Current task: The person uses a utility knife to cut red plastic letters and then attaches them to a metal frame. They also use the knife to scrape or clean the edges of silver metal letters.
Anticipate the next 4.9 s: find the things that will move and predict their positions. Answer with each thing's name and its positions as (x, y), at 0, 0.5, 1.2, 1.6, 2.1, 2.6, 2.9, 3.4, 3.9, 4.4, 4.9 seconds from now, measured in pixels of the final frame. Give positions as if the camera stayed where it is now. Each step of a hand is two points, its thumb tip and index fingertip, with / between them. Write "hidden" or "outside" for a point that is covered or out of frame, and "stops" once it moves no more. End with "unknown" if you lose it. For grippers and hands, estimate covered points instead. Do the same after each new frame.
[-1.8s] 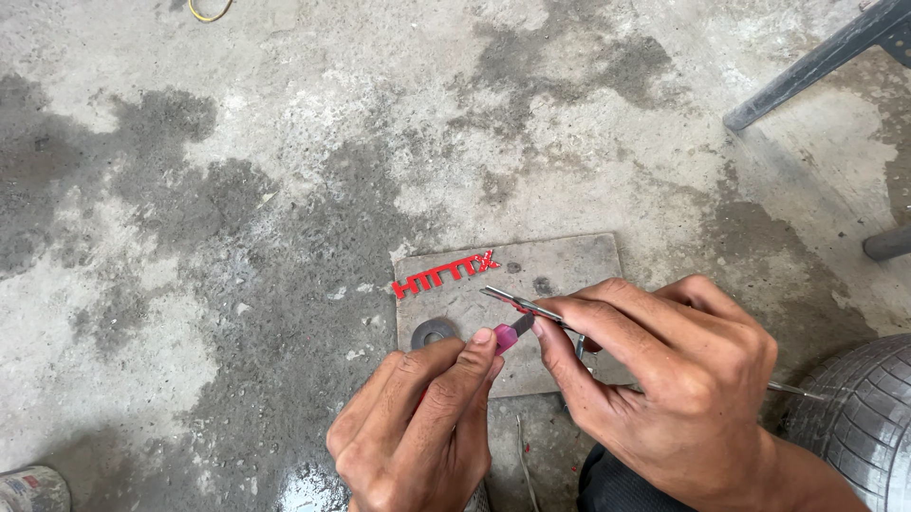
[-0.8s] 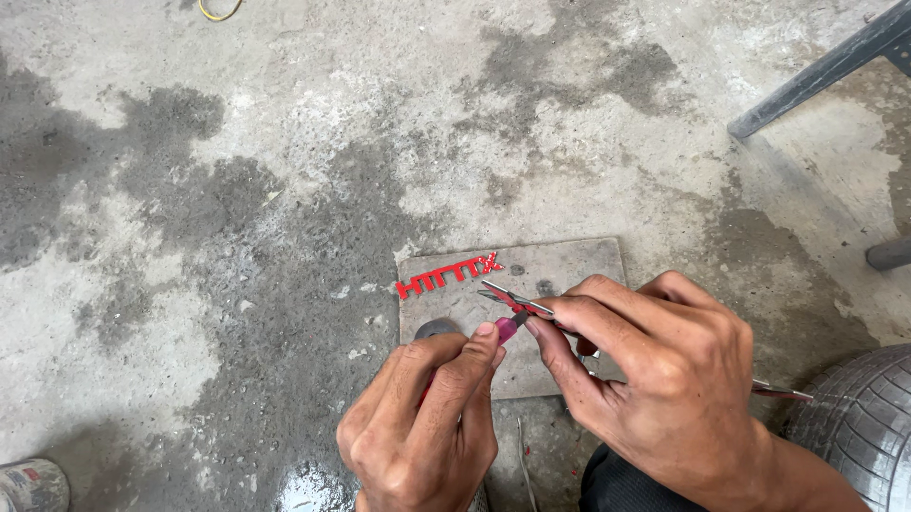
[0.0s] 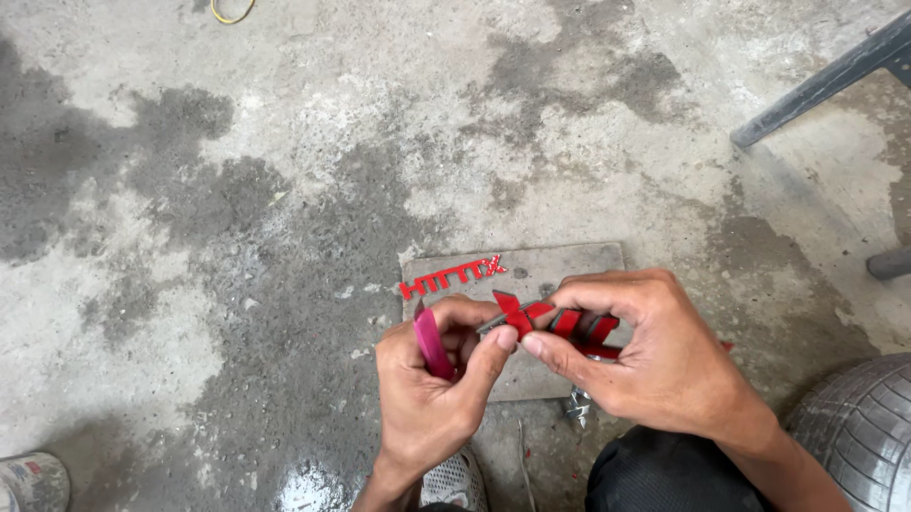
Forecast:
pink utility knife: (433, 348) (436, 338) (454, 342) (462, 346) (449, 350) (455, 357) (438, 363) (446, 365) (455, 367) (462, 372) (409, 343)
chrome HILUX emblem with red tape backing: (591, 333) (615, 269) (608, 265) (568, 302) (593, 266) (606, 245) (587, 261) (605, 254) (589, 248) (612, 241) (606, 267)
left hand: (503, 333)/(497, 333) (503, 308)/(497, 312) (522, 307)/(512, 314) (529, 312)/(522, 314) (519, 310)/(506, 315) (523, 309)/(512, 316) (508, 314)/(490, 322) (515, 312)/(500, 319) (520, 307)/(507, 315) (531, 316)/(509, 318) (475, 306)/(464, 314)
right hand: (532, 344)/(544, 334) (544, 306)/(545, 275) (559, 298)/(547, 291) (558, 303)/(568, 284) (542, 309)/(557, 284) (540, 297)/(557, 282) (579, 287)/(597, 284) (547, 306)/(552, 285) (547, 305)/(546, 292) (544, 303)/(563, 289) (611, 362)/(629, 368)

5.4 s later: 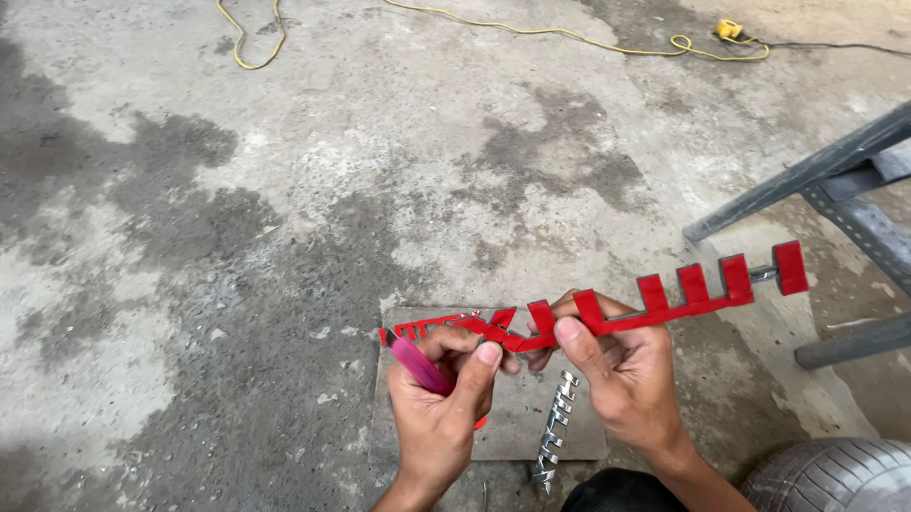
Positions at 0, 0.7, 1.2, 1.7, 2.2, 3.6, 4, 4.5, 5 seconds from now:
pink utility knife: (424, 370) (444, 374) (467, 467) (480, 449) (482, 441) (482, 440) (480, 441) (459, 445) (464, 422)
chrome HILUX emblem with red tape backing: (626, 321) (535, 323) (510, 389) (512, 397) (512, 401) (512, 400) (512, 399) (511, 399) (513, 382)
left hand: (487, 351)/(482, 350) (451, 379)/(443, 377) (469, 470)/(465, 457) (483, 452)/(481, 431) (487, 441)/(485, 416) (485, 443)/(482, 419) (486, 443)/(483, 419) (471, 428)/(465, 409) (489, 418)/(480, 411)
right hand: (565, 326)/(544, 329) (512, 337)/(515, 321) (479, 404)/(500, 409) (485, 418)/(510, 418) (489, 423)/(516, 427) (489, 425)/(518, 436) (488, 425)/(518, 435) (488, 423)/(513, 432) (490, 411)/(492, 402)

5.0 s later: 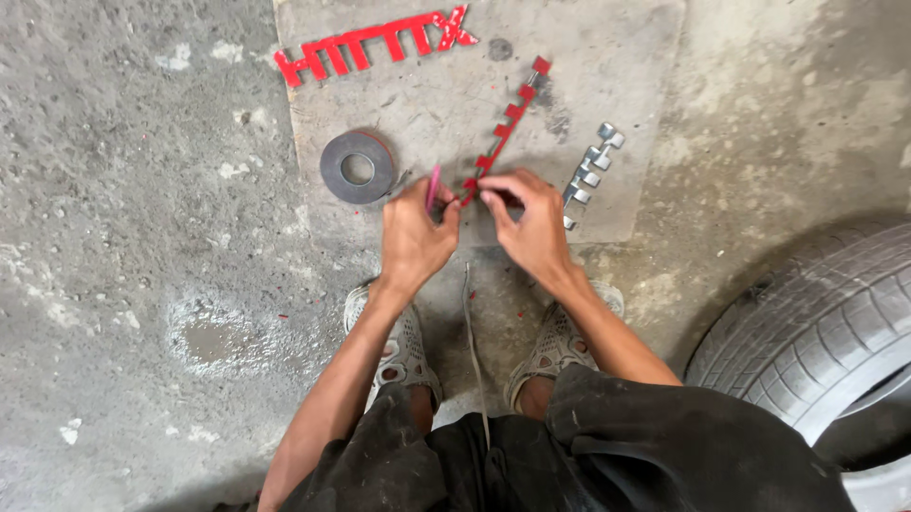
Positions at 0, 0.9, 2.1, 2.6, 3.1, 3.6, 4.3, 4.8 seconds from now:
pink utility knife: (433, 192) (451, 204) (402, 213) (427, 238) (416, 244) (553, 277) (566, 292) (563, 293)
chrome HILUX emblem with red tape backing: (505, 135) (541, 80) (472, 55) (551, 44) (812, 1) outside outside outside
left hand: (467, 185)/(455, 176) (503, 217)/(502, 197) (465, 213)/(467, 192) (495, 238)/(503, 215) (486, 248)/(483, 162) (528, 286)/(523, 248) (532, 295)/(531, 263) (506, 298)/(533, 262)
right hand: (468, 180)/(471, 166) (523, 216)/(532, 206) (714, 224)/(726, 238) (741, 178)/(759, 170) (612, 180)/(592, 162) (654, 177)/(663, 165) (654, 220)/(674, 190) (640, 223)/(679, 198)

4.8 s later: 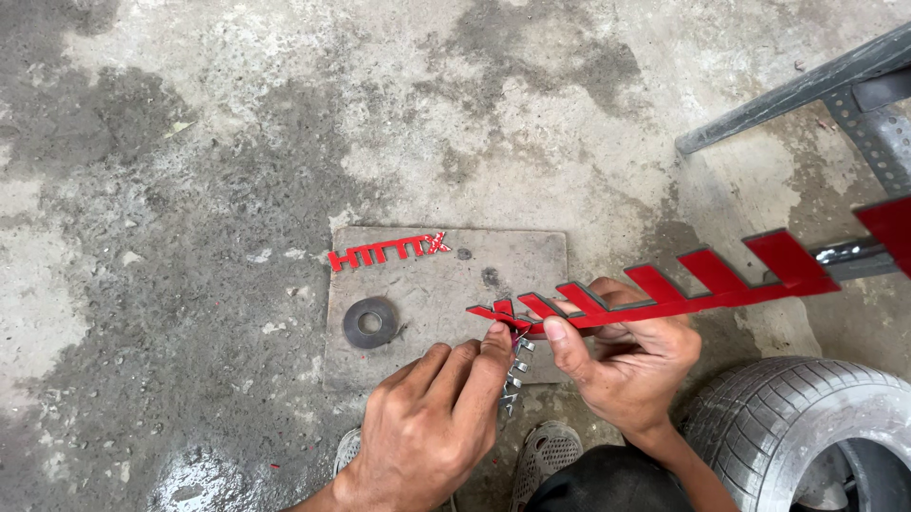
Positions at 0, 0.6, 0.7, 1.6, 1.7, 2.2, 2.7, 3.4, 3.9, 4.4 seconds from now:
pink utility knife: (514, 344) (513, 344) (514, 355) (529, 431) (498, 439) (432, 331) (432, 294) (442, 348) stops
chrome HILUX emblem with red tape backing: (676, 304) (682, 299) (697, 286) (664, 241) (656, 241) (604, 238) (565, 256) (539, 322) (521, 354) (517, 363)
roll of red-backed grey tape: (370, 323) (370, 323) (370, 323) (370, 323) (370, 323) (370, 323) (370, 323) (370, 318) (422, 348) (421, 350)
left hand: (484, 367)/(497, 331) (482, 379)/(497, 336) (484, 365)/(501, 338) (503, 401)/(516, 373) (492, 418)/(496, 400) (507, 336)/(497, 337) (477, 295)/(474, 304) (411, 350)/(400, 326) (408, 371)/(409, 344) (416, 371)/(413, 358)
right hand: (552, 318)/(568, 304) (569, 308)/(581, 297) (582, 300)/(594, 291) (572, 291)/(577, 304) (577, 292)/(582, 302) (533, 311)/(538, 309) (552, 283)/(558, 293) (527, 298)/(523, 294) (498, 310)/(497, 310) (487, 314)/(485, 309)

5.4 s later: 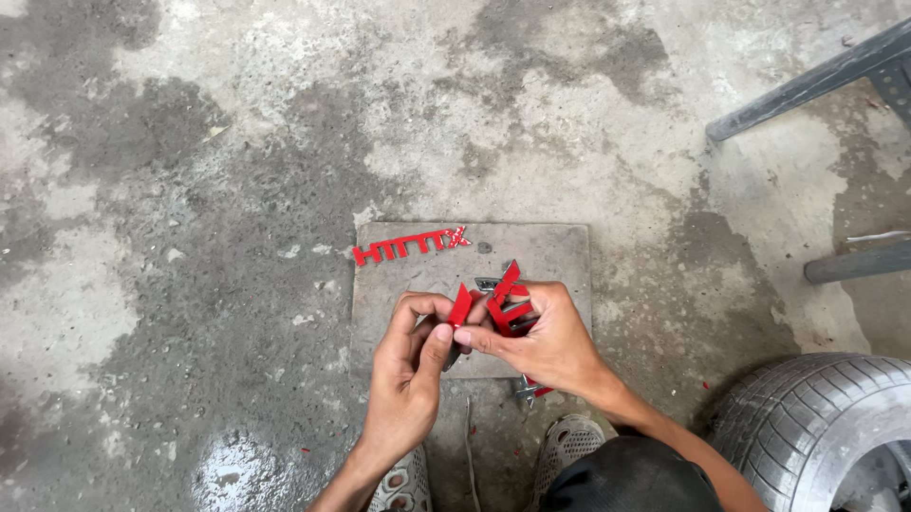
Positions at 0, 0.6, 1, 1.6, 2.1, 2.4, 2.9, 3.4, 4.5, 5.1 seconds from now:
chrome HILUX emblem with red tape backing: (508, 327) (530, 327) (513, 343) (540, 381) (541, 389) (540, 391) (537, 344) (541, 347) (551, 347) (552, 345)
roll of red-backed grey tape: (455, 330) (447, 332) (446, 335) (393, 376) (402, 378) (403, 381) (396, 385) (403, 377) (427, 382) (423, 378)
left hand: (446, 330)/(451, 315) (427, 315)/(432, 307) (444, 319)/(442, 315) (440, 350)/(432, 348) (451, 346)/(440, 348) (452, 347)/(443, 350) (444, 363)/(439, 356) (451, 353)/(439, 351) (475, 354)/(462, 351) (471, 348)/(461, 343)
right hand: (464, 338)/(474, 330) (526, 266)/(514, 263) (516, 282)/(513, 271) (486, 345)/(474, 322) (490, 350)/(484, 326) (490, 349)/(485, 328) (486, 350)/(477, 321) (488, 352)/(486, 322) (498, 345)/(508, 334) (496, 345)/(505, 332)

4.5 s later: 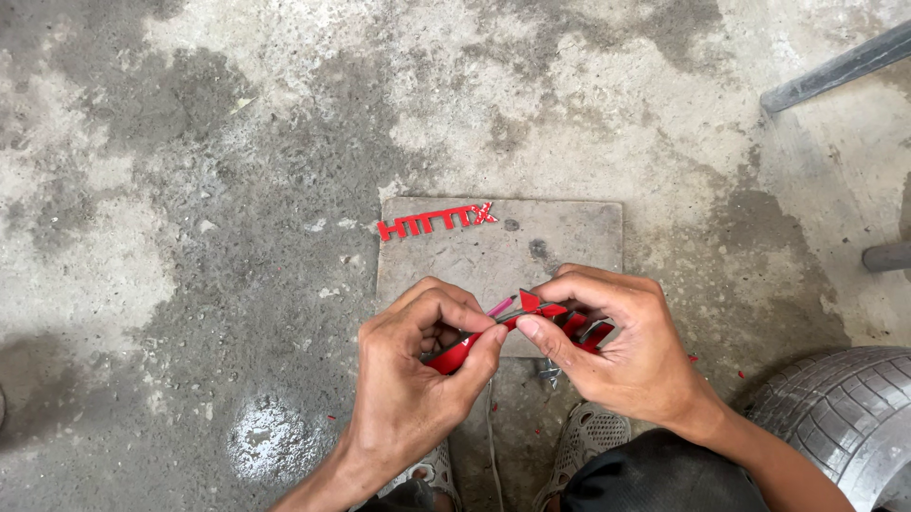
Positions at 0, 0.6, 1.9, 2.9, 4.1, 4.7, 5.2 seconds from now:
pink utility knife: (498, 309) (498, 309) hidden (499, 314) (483, 275) (487, 284) (489, 286)
chrome HILUX emblem with red tape backing: (578, 327) (579, 325) hidden (552, 259) stops
roll of red-backed grey tape: (451, 357) (447, 352) hidden (453, 253) stops
left hand: (499, 331)/(487, 328) (495, 325)/(485, 319) (499, 269)/(503, 267) (506, 331)/(501, 307) (483, 286)/(484, 271) (472, 305)/(487, 285) (474, 308)/(488, 289)

